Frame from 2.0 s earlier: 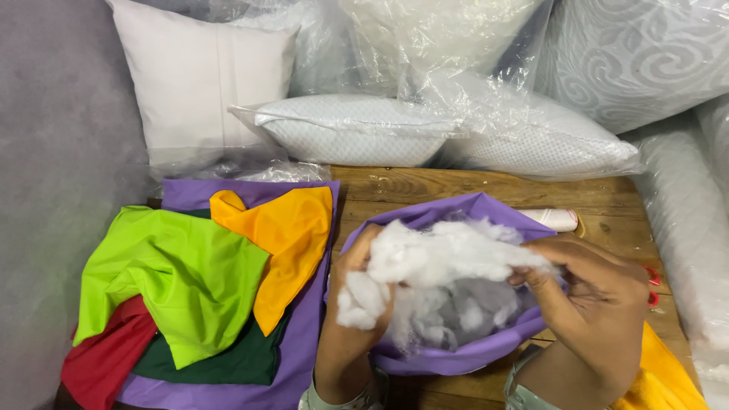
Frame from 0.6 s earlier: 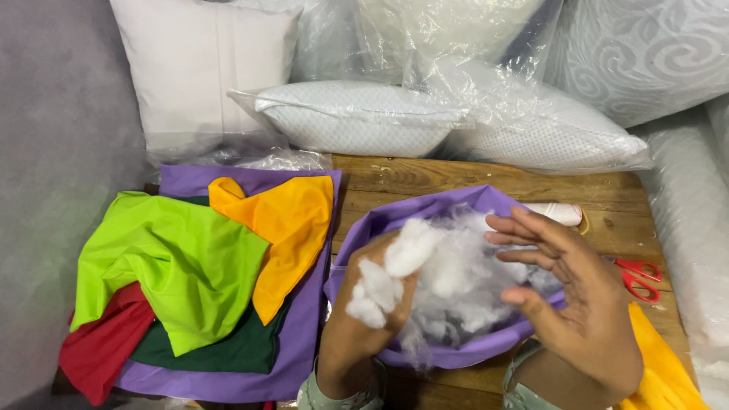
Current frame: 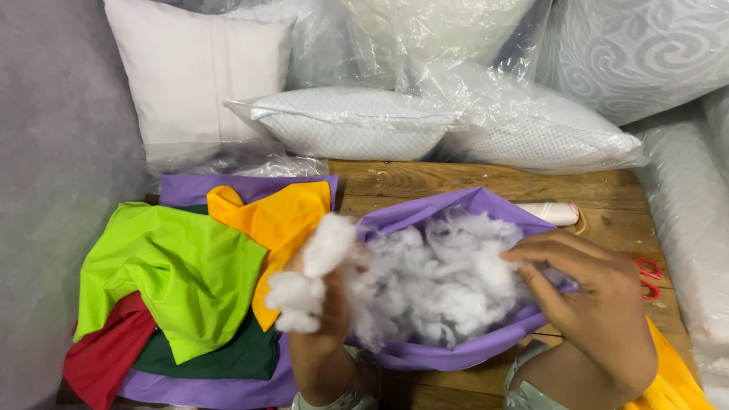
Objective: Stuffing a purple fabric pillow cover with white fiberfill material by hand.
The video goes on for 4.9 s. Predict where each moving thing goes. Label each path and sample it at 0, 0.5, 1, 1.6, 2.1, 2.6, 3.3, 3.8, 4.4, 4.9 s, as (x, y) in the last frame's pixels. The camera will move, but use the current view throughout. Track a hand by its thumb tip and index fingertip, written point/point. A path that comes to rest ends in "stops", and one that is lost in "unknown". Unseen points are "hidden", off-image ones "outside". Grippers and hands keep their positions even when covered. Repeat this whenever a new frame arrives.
clump of white fiberfill: (313, 273) (378, 269) (422, 305) (317, 274) (409, 281) (391, 246) (418, 264) (434, 248) (389, 242) (415, 262)
left hand: (322, 237)/(339, 249) (385, 271)/(403, 247) (432, 309)/(429, 304) (353, 242)/(322, 196) (421, 293)/(384, 220) (386, 253)/(389, 219) (397, 263)/(412, 249) (405, 276)/(424, 229) (396, 250)/(393, 213) (401, 255)/(385, 256)
right hand: (516, 263)/(506, 261) (417, 288)/(410, 278) (456, 300)/(440, 267) (451, 279)/(446, 238) (461, 275)/(470, 259) (479, 264)/(475, 258) (457, 277)/(450, 268) (501, 254)/(491, 249) (458, 308)/(464, 264) (480, 275)/(479, 282)

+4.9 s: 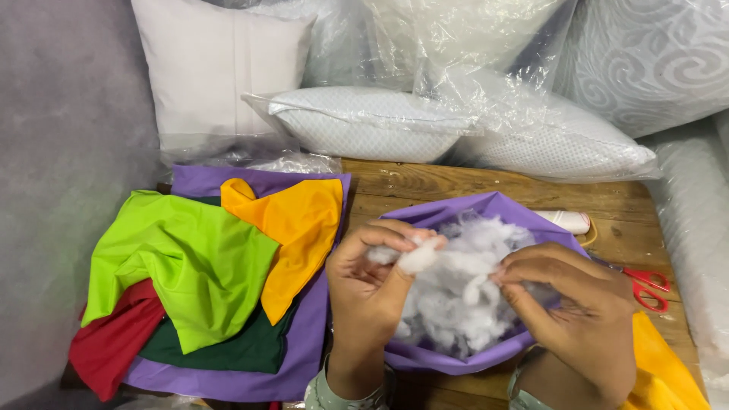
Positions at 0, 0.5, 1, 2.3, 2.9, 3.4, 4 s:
purple fabric pillow cover: (467, 282) (467, 282) (467, 282) (461, 311) (477, 288) (465, 288) (463, 297)
clump of white fiberfill: (439, 260) (457, 252) hidden hidden hidden hidden hidden
left hand: (426, 252)/(411, 252) (394, 258)/(409, 245) (437, 303)/(458, 266) (400, 349)/(403, 325) (298, 302)/(309, 270) (301, 296)/(292, 267) (312, 296)/(346, 277)
right hand: (502, 276)/(500, 283) (536, 249)/(542, 231) (451, 314)/(450, 308) (520, 303)/(524, 282) (636, 263)/(633, 255) (627, 272)/(605, 268) (577, 289)/(549, 273)

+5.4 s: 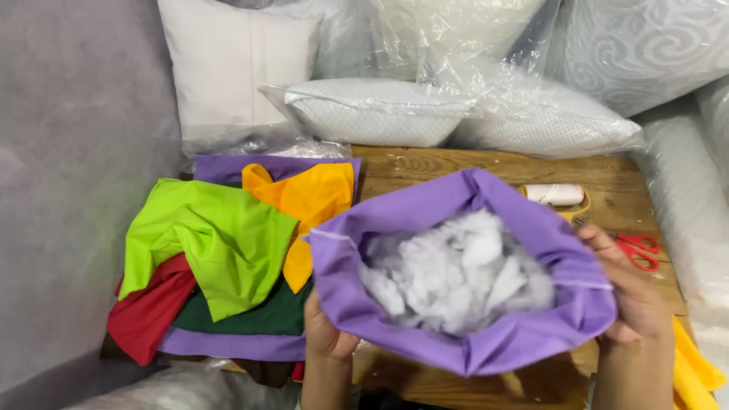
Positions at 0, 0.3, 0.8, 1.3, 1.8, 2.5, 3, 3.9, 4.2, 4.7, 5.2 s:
purple fabric pillow cover: (461, 271) (458, 277) (463, 270) (454, 272) (456, 271) (452, 273) (436, 261) stops
left hand: (320, 271)/(336, 252) (316, 276)/(334, 254) (305, 265)/(340, 238) (363, 275)/(315, 257) (382, 233)/(385, 213) (427, 262)/(419, 234) (372, 328)/(373, 320) outside outside outside outside
right hand: (605, 259)/(597, 232) (633, 257)/(631, 232) (600, 226)/(599, 210) (478, 315)/(479, 278) (520, 351)/(502, 327) (461, 281)/(449, 241) (449, 358)/(433, 332) outside outside outside outside

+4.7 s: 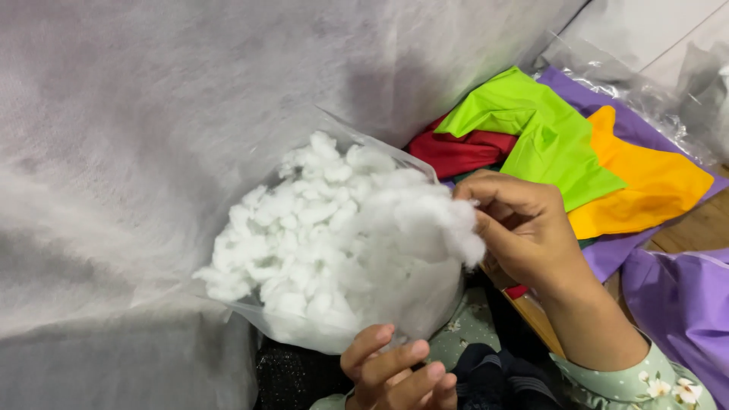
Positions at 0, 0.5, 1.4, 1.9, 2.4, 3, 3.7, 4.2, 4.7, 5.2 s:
handful of white fiberfill: (427, 222) (721, 327) outside outside outside outside outside outside outside outside
left hand: (448, 376)/(438, 371) outside/(534, 268) outside outside outside outside outside outside outside outside
right hand: (463, 210)/(459, 210) (712, 330)/(699, 282) outside outside outside outside outside outside outside outside

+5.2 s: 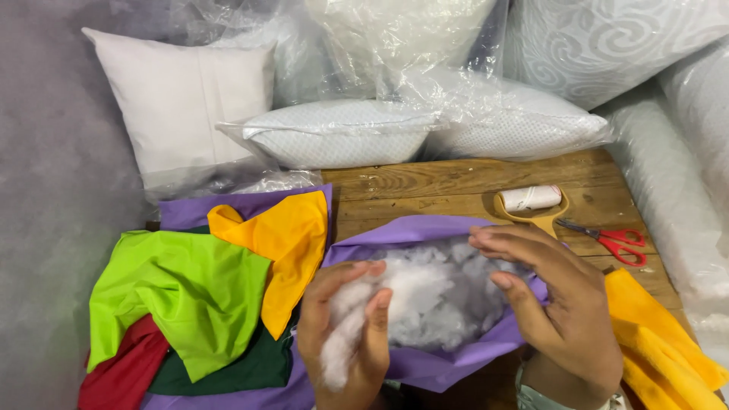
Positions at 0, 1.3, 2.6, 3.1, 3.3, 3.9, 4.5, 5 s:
handful of white fiberfill: (370, 302) (309, 295) (424, 290) (524, 242) (441, 274) (432, 313) hidden hidden
left hand: (383, 290)/(362, 272) (314, 311)/(264, 271) (359, 298)/(360, 289) (364, 307)/(344, 250) (412, 310)/(402, 255) (381, 327)/(412, 307) (383, 299)/(397, 285) (382, 294)/(383, 302)
right hand: (485, 278)/(477, 244) (439, 277)/(431, 249) (532, 262)/(536, 269) (534, 257)/(560, 250) (493, 278)/(490, 273) (507, 296)/(493, 298) (465, 273)/(459, 236) (451, 288)/(443, 278)

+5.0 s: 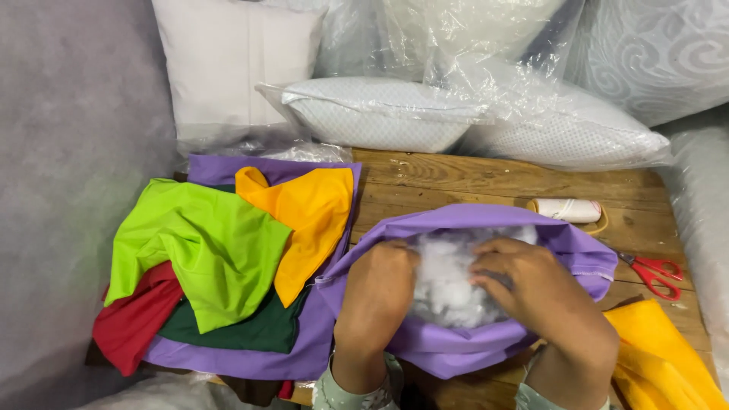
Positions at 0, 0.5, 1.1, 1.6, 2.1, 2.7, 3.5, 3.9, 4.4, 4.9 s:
purple fabric pillow cover: (465, 287) (465, 282) (465, 282) (465, 282) (465, 282) (466, 274) (449, 272) outside stops
left hand: (407, 273)/(406, 282) (441, 272)/(444, 227) (436, 267)/(367, 191) (392, 283)/(378, 233) (449, 290)/(453, 293) (427, 275)/(425, 240) (413, 305)/(416, 310) (361, 338)/(380, 333) outside outside
right hand: (477, 280)/(470, 269) (492, 276)/(491, 254) (497, 284)/(504, 246) (586, 270)/(563, 261) (490, 282)/(481, 268) (507, 261)/(508, 239) (472, 273)/(464, 244) (522, 259)/(509, 247) outside outside

